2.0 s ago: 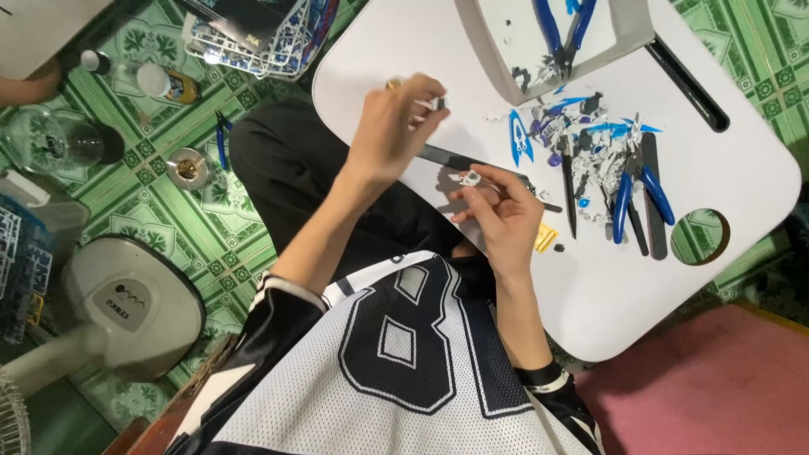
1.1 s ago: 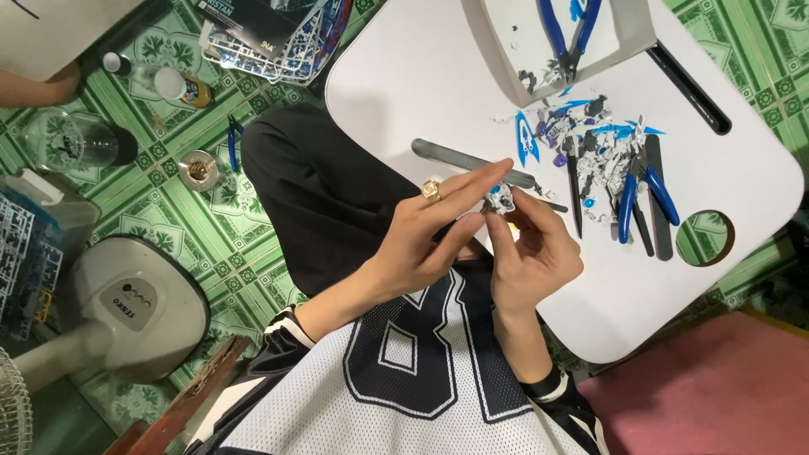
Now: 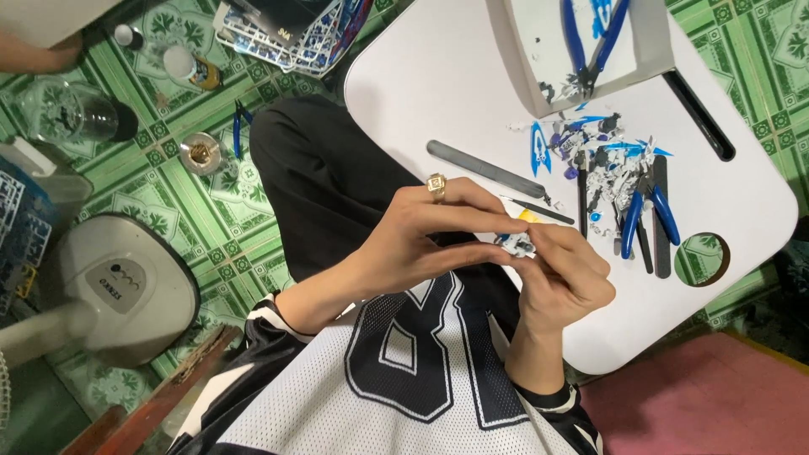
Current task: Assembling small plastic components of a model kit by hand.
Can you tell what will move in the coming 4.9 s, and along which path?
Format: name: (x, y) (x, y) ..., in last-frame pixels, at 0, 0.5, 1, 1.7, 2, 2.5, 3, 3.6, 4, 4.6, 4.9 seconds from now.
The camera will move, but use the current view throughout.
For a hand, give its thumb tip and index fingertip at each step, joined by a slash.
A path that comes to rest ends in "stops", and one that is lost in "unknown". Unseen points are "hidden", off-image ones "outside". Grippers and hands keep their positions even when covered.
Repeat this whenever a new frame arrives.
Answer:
gray and white model assembly: (514, 243) (510, 243) (493, 239) (486, 236) (494, 234) hidden hidden (513, 230) (553, 248) (542, 244) (546, 260)
left hand: (505, 255)/(517, 228) (501, 262)/(510, 226) (479, 262)/(483, 224) (473, 260)/(478, 224) (482, 257)/(485, 224) (493, 236)/(510, 221) (509, 246)/(528, 233) (485, 258)/(497, 241) (521, 269)/(532, 250) (540, 262)/(551, 235) (538, 282)/(553, 259)
right hand: (503, 254)/(532, 230) (504, 257)/(531, 235) (500, 254)/(523, 232) (497, 250)/(515, 232) (510, 241)/(521, 220) (534, 226)/(547, 206) (544, 224)/(558, 202) (508, 234)/(516, 204) (528, 246)/(570, 215) (549, 249)/(558, 234) (534, 267)/(562, 234)

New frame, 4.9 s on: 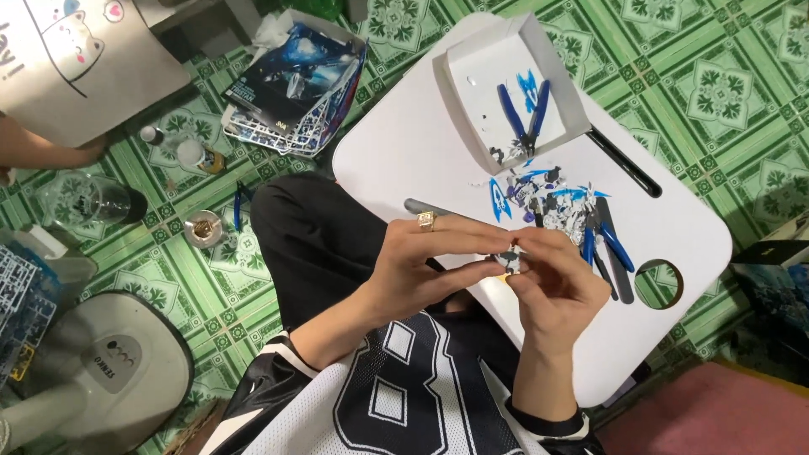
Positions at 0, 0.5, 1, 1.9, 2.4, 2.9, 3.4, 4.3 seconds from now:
gray and white model assembly: (509, 259) (513, 270) (506, 265) (504, 265) (510, 274) (505, 291) (508, 283) (517, 275)
left hand: (502, 271)/(507, 244) (499, 276)/(500, 260) (495, 276)/(504, 243) (494, 274)/(500, 251) (494, 277)/(506, 260) (496, 288)/(502, 274) (494, 272)/(508, 258) (510, 274)/(516, 247)
right hand: (505, 274)/(524, 246) (509, 292)/(526, 261) (516, 279)/(522, 255) (505, 279)/(514, 251) (508, 288)/(517, 264) (495, 303)/(514, 281) (504, 281)/(519, 269) (527, 295)/(523, 265)

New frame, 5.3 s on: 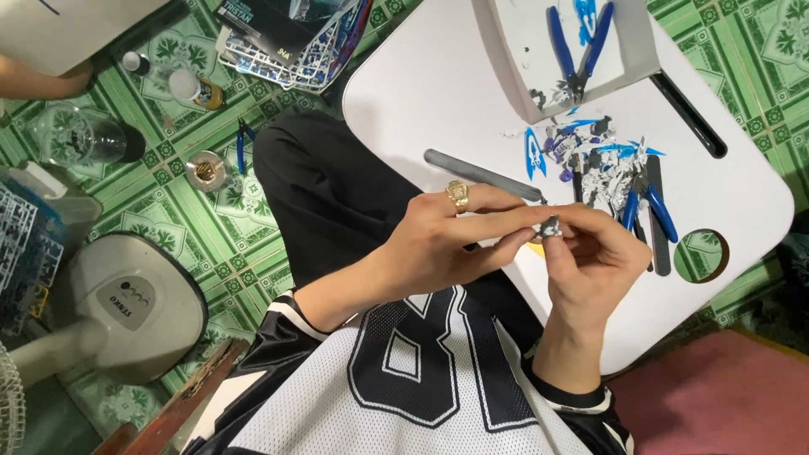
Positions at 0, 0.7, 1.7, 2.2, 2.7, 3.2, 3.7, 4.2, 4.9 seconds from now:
gray and white model assembly: (549, 229) (513, 185) (535, 202) (522, 205) (515, 205) (522, 231) (505, 198) (490, 194) (496, 202)
small white plastic armor piece: hidden hidden (445, 158) (429, 165) stops
left hand: (527, 232)/(545, 215) (503, 195)/(513, 172) (458, 171)/(455, 151) (406, 176)/(400, 176) (434, 215)/(433, 216) (470, 227)/(467, 211) (396, 157)/(417, 144) (479, 200)/(481, 178) (492, 201)/(492, 188)
right hand: (543, 237)/(552, 219) (513, 200)/(522, 183) (532, 214)/(540, 188) (520, 216)/(527, 192) (513, 213)/(520, 197) (518, 240)/(526, 218) (500, 205)/(509, 189) (492, 202)/(499, 188) (503, 202)/(500, 199)

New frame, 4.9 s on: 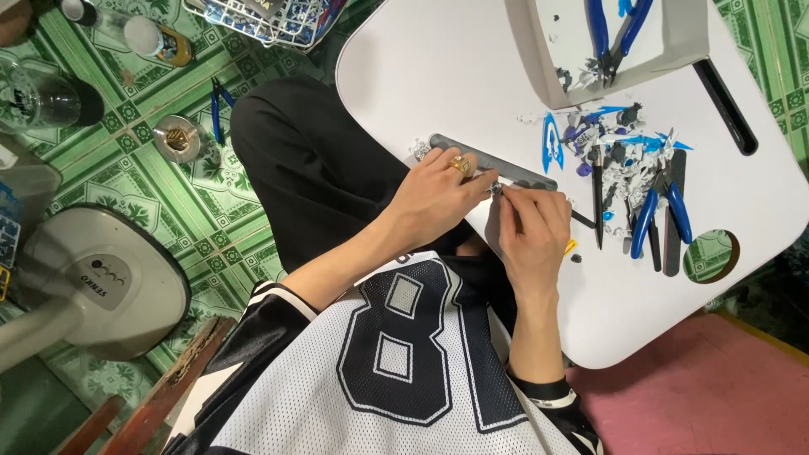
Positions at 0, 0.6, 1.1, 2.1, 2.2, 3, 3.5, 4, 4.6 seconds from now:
gray and white model assembly: (496, 190) (505, 205) (541, 219) (543, 238) (544, 238) (536, 248) stops
tiny dark gray plastic part: hidden hidden (468, 189) (518, 231) (518, 234) (525, 250) (528, 250) (523, 250) hidden
left hand: (491, 188)/(493, 173) (505, 214)/(499, 193) (464, 204)/(505, 175) (512, 237)/(540, 223) (510, 241)/(535, 227) (513, 247)/(530, 246) (520, 248)/(534, 245) (506, 250)/(522, 247) (507, 245)/(528, 243)
right hand: (503, 191)/(500, 188) (499, 224)/(522, 194) (530, 234)/(552, 208) (528, 245)/(550, 223) (532, 246)/(554, 224) (523, 254)/(543, 234) (526, 253)/(545, 235) (525, 251)/(544, 236) (516, 252)/(532, 234)

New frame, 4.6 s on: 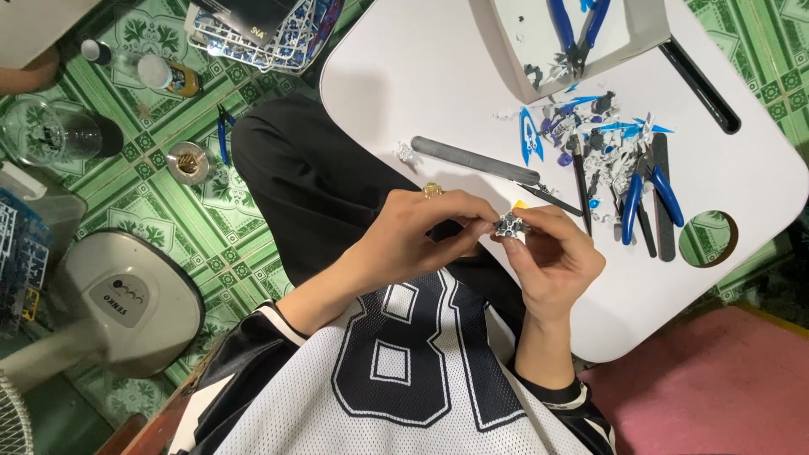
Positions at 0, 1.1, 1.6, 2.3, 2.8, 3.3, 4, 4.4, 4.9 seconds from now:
gray and white model assembly: (509, 226) (507, 230) (508, 235) (508, 244) (503, 228) (498, 215) (496, 220) (503, 220) (504, 233)
left hand: (481, 224)/(498, 218) (482, 231)/(491, 235) (482, 230)/(485, 234) (491, 252)/(494, 239) (491, 243)/(492, 222) (479, 219)/(487, 204) (477, 227)/(491, 204) (481, 234)/(497, 212) (477, 247)/(502, 223)
right hand: (497, 234)/(512, 216) (506, 243)/(518, 220) (502, 245)/(522, 228) (508, 255)/(519, 234) (510, 233)/(519, 222) (506, 222)/(507, 206) (506, 224)/(506, 210) (519, 222)/(512, 211) (511, 244)/(513, 220)

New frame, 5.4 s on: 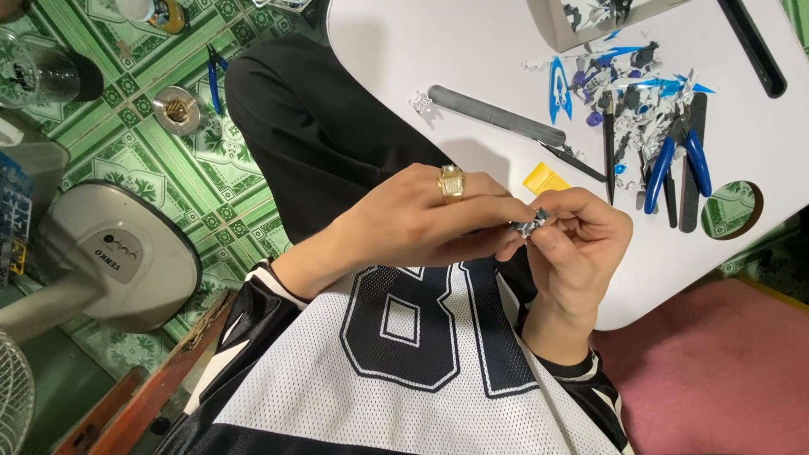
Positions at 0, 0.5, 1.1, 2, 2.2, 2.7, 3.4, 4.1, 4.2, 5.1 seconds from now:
gray and white model assembly: (530, 224) (525, 239) (523, 235) (528, 237) (531, 238) (540, 241) (535, 251) (527, 254) (529, 255) (528, 226)
left hand: (509, 229)/(529, 215) (508, 239)/(523, 226) (510, 240)/(520, 221) (509, 242)/(524, 222) (511, 241)/(528, 222) (516, 250)/(540, 227) (516, 248)/(536, 233) (510, 253)/(527, 239) (512, 252)/(527, 240) (505, 218)/(527, 215)
right hand: (540, 231)/(540, 211) (522, 252)/(538, 217) (516, 235)/(537, 221) (524, 244)/(537, 229) (532, 245)/(540, 227) (540, 241)/(555, 224) (539, 254)/(560, 239) (525, 257)/(540, 242) (528, 255)/(544, 242) (529, 235)/(548, 212)

